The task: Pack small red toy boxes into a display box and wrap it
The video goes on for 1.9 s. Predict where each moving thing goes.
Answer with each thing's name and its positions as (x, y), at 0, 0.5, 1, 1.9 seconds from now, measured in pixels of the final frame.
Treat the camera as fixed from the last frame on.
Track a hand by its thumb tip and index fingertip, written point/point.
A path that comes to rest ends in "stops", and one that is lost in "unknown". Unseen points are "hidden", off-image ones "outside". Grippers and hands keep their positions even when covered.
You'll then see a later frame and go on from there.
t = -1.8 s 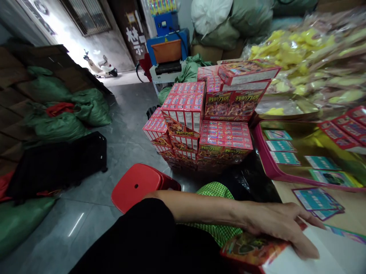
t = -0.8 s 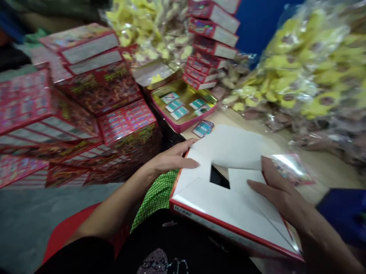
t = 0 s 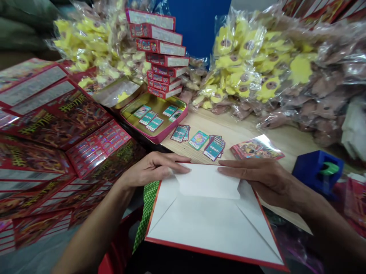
red and white display box: (212, 212) (217, 217) (220, 228) (259, 122)
small red toy box: (257, 150) (257, 150) (257, 150) (260, 187)
left hand: (180, 174)/(189, 172) (190, 187)/(199, 171) (180, 175)/(195, 157) (231, 164)/(259, 154)
right hand: (241, 178)/(220, 171) (226, 179)/(208, 167) (260, 153)/(238, 138) (261, 196)/(255, 180)

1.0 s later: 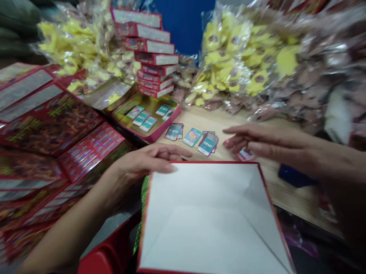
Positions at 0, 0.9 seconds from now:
red and white display box: (212, 217) (247, 115)
small red toy box: (241, 149) (253, 177)
left hand: (171, 169)/(186, 152) (224, 158)/(250, 146)
right hand: (246, 143)/(226, 131) (254, 186)/(248, 171)

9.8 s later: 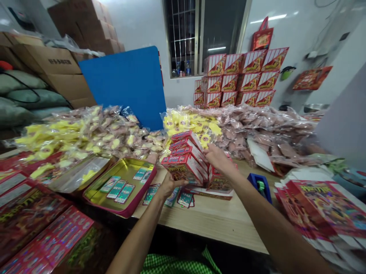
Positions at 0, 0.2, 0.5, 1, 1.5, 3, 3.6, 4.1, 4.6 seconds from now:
red and white display box: (216, 190) (216, 190) (216, 190) (216, 190) (216, 190) (216, 190) (205, 180) (209, 176) (210, 177)
stack of red toy boxes: (222, 167) (222, 167) (216, 167) (218, 160) stops
stack of red toy boxes: (186, 160) (184, 160) (188, 161) (190, 163) (195, 169) (193, 169) (197, 169) stops
left hand: (188, 184)/(184, 171) (187, 183)/(183, 172) (191, 186)/(185, 168) (191, 184)/(176, 158) (196, 187)/(176, 159) (186, 179)/(185, 159) (186, 169)/(192, 159) (189, 189)/(188, 181) (192, 185)/(190, 181)
right hand: (203, 156)/(198, 149) (205, 155)/(200, 149) (215, 156)/(210, 145) (198, 143)/(193, 138) (192, 154)/(190, 152) (200, 168)/(189, 156) (201, 170)/(192, 159) (201, 168)/(190, 162) (201, 172)/(188, 167)

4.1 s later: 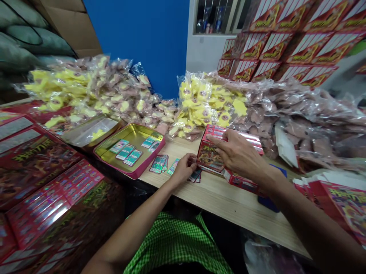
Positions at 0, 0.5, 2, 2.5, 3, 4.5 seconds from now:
small red toy box: (11, 126) (11, 126) (11, 126) (7, 116) (142, 124) (244, 163)

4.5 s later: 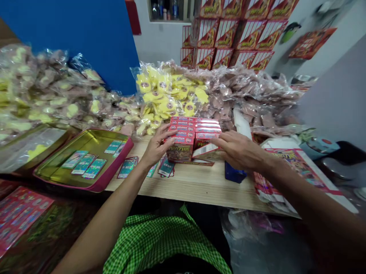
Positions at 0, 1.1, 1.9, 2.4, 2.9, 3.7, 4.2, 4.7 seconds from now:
small pile of teal cards: (166, 167) (166, 167) (166, 167) (165, 163) (164, 160) (160, 160) (159, 160) hidden
left hand: (175, 140)/(178, 132) (190, 131)/(188, 122) (154, 120)/(165, 119) (171, 161)/(172, 156) (165, 168)/(165, 163) (163, 165)/(158, 162) (161, 166)/(158, 161) (184, 154)/(180, 146)
right hand: (219, 151)/(210, 149) (196, 140)/(193, 128) (236, 121)/(224, 122) (240, 142)/(233, 137) unknown

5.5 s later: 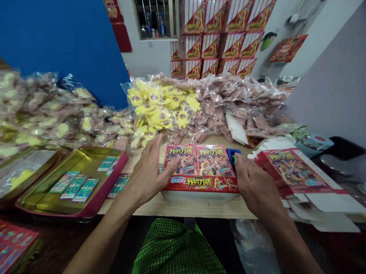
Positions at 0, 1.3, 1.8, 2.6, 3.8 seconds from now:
red and white display box: (200, 174) (195, 155) (193, 154) (195, 156) (187, 155)
right hand: (236, 159)/(228, 163) (204, 159)/(203, 145) (203, 158)/(203, 144) (206, 159)/(203, 148) (211, 166)/(203, 154)

